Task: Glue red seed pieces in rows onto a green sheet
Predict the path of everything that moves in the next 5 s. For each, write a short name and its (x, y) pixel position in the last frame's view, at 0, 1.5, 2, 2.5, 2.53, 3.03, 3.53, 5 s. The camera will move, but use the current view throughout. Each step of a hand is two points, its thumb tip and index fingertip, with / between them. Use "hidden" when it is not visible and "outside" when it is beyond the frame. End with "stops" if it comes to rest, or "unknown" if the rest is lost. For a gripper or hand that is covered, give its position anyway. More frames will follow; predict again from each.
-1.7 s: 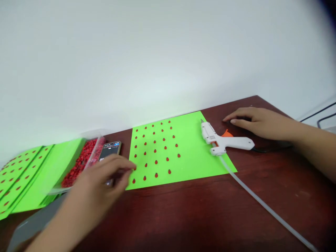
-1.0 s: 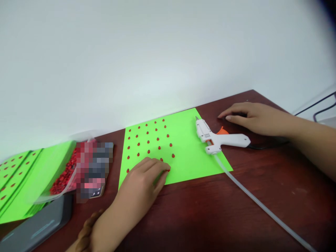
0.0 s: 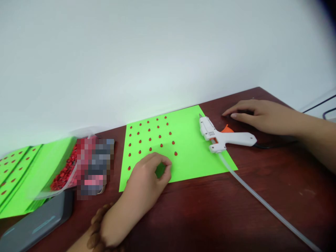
left hand: (166, 167)/(171, 169) (171, 166)/(173, 168) (178, 168)/(181, 169) (178, 173)/(181, 171) (178, 173)/(181, 171) (179, 175)/(181, 170) (178, 175)/(182, 171) (181, 176)/(182, 174)

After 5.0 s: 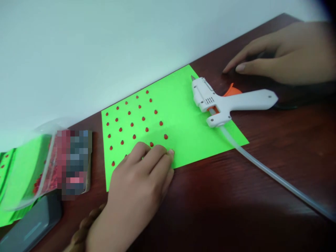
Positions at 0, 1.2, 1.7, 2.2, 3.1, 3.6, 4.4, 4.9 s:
white hot glue gun: (220, 104) (218, 89) (248, 83) (217, 95) (219, 87) stops
green sheet with rows of red seeds: (159, 125) (159, 125) (159, 125) (159, 125) (159, 161) (151, 164) (151, 172) (148, 174)
left hand: (171, 164)/(173, 161) (157, 137)/(145, 115) (161, 150)/(156, 125) (162, 151)/(156, 138) (148, 122)/(150, 119) (142, 119)/(141, 123) (146, 121)/(147, 127) (152, 129)/(148, 129)

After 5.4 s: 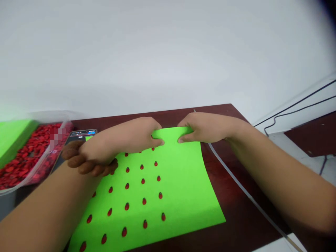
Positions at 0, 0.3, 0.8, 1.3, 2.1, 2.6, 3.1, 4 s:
green sheet with rows of red seeds: (146, 178) (146, 169) (147, 174) stops
left hand: (165, 144)/(155, 147) (162, 137)/(157, 133) (153, 159)/(161, 152) (150, 158)/(160, 152) (157, 174)/(164, 168) (153, 181)/(164, 172) (151, 175)/(163, 173) (152, 195)/(158, 173)
right hand: (179, 143)/(190, 143) (178, 135)/(180, 133) (182, 157)/(171, 150) (184, 156)/(171, 152) (187, 162)/(172, 156) (188, 171)/(174, 167) (187, 171)/(173, 167) (212, 132)/(206, 123)

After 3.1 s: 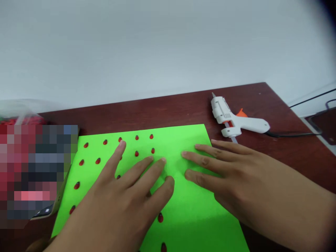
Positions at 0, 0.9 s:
left hand: (152, 195)/(169, 187) (156, 220)/(162, 189)
right hand: (203, 185)/(183, 178) (237, 126)/(229, 112)

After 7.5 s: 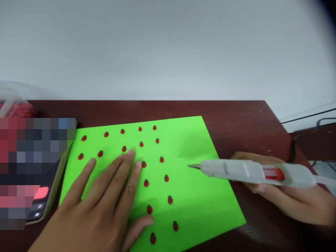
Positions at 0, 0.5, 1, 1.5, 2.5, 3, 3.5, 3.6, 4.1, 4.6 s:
white hot glue gun: (255, 172) (241, 158) (234, 158) (229, 157) (250, 166) (241, 166) (238, 164) (237, 165) (258, 171) (247, 184)
green sheet with rows of red seeds: (147, 178) (147, 169) (144, 155) stops
right hand: (247, 185)/(238, 183) (237, 170)/(223, 164) (230, 169)/(216, 160) (227, 168)/(214, 161) (243, 177)/(234, 174) (239, 178)/(228, 175) (235, 176)/(229, 177) (234, 176)/(231, 178) (250, 182)/(250, 185) (242, 193)/(251, 201)

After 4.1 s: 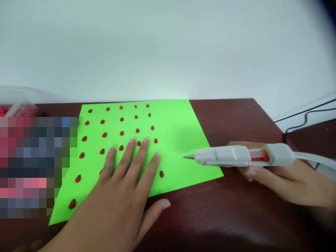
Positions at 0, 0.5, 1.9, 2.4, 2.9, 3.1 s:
white hot glue gun: (244, 155) (232, 165) (222, 126) (271, 140) stops
left hand: (163, 198)/(160, 159) (165, 199)/(160, 159) outside unknown
right hand: (241, 170)/(242, 174) (232, 177)/(242, 187) (238, 138)/(223, 123) (263, 192)/(224, 168) (190, 157)/(180, 148) (192, 158)/(183, 156)

